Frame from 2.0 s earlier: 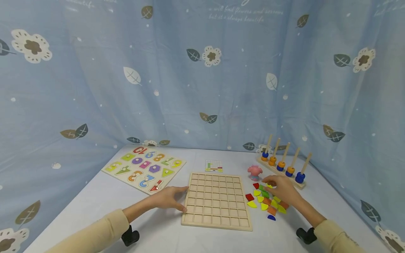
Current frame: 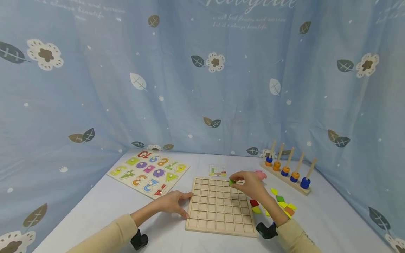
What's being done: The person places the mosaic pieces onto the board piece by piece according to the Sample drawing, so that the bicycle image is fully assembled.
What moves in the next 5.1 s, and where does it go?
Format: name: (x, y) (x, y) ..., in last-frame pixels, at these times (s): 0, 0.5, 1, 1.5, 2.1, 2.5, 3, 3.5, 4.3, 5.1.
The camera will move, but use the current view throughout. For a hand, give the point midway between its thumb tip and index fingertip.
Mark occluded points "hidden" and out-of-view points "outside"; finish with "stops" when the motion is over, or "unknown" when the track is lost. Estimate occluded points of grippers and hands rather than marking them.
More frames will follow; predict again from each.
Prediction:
green square mosaic piece: (232, 183) (219, 185) (211, 185) (205, 187) (204, 191) stops
right hand: (229, 185) (217, 189) (207, 187) (201, 191) (200, 194) (202, 193) (214, 191) (231, 193) (259, 193) (269, 202)

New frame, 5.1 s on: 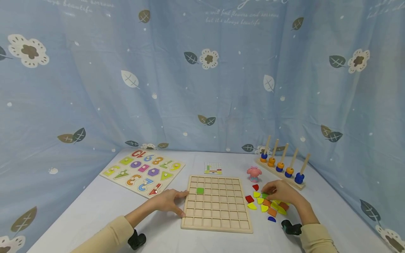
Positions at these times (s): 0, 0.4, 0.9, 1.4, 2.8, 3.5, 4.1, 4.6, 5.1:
green square mosaic piece: (265, 196) (265, 195) (263, 192) (254, 189) (212, 190) (202, 192) (198, 195) stops
right hand: (264, 199) (263, 199) (261, 194) (252, 190) (208, 194) (197, 195) (195, 199) (196, 199) (199, 200)

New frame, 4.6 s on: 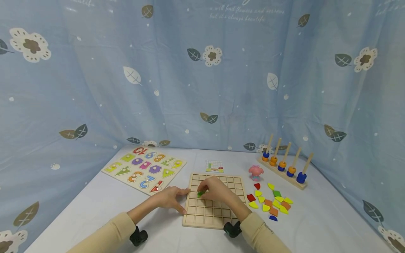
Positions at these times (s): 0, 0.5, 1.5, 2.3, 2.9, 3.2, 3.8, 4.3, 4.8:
yellow quarter-circle mosaic piece: (258, 193) (258, 193) hidden (258, 193) (258, 193) (256, 193) (252, 191) (233, 191) (217, 189)
right hand: (198, 197) (200, 198) (228, 198) (257, 198) (255, 198) (255, 197) (251, 194) (231, 194) (216, 192)

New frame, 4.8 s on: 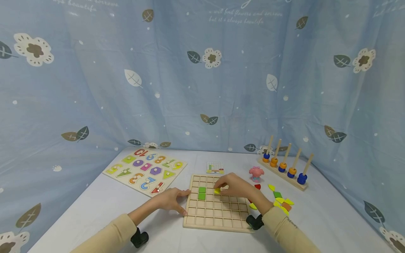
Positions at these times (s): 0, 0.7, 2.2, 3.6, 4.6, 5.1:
right hand: (216, 193) (207, 192) (223, 191) (277, 198) (276, 198) (270, 197)

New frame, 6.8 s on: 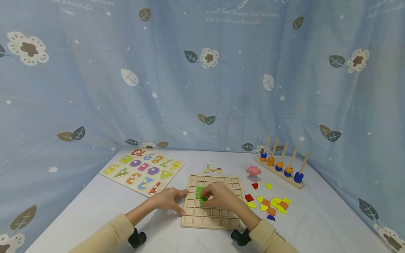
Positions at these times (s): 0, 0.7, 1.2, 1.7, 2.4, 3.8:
right hand: (200, 203) (195, 206) (195, 206) (199, 202) (225, 201) (252, 209)

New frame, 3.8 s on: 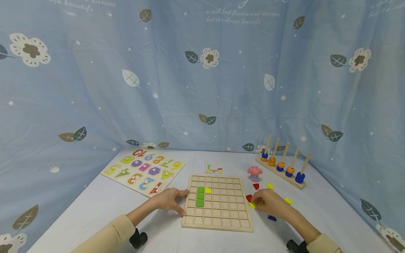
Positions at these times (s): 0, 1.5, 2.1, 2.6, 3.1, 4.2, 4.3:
yellow quarter-circle mosaic piece: (252, 205) (252, 203) (229, 201) (209, 203) (195, 207) (190, 211) (190, 211)
right hand: (253, 209) (252, 205) (229, 205) (208, 206) (193, 209) (188, 214) (188, 213)

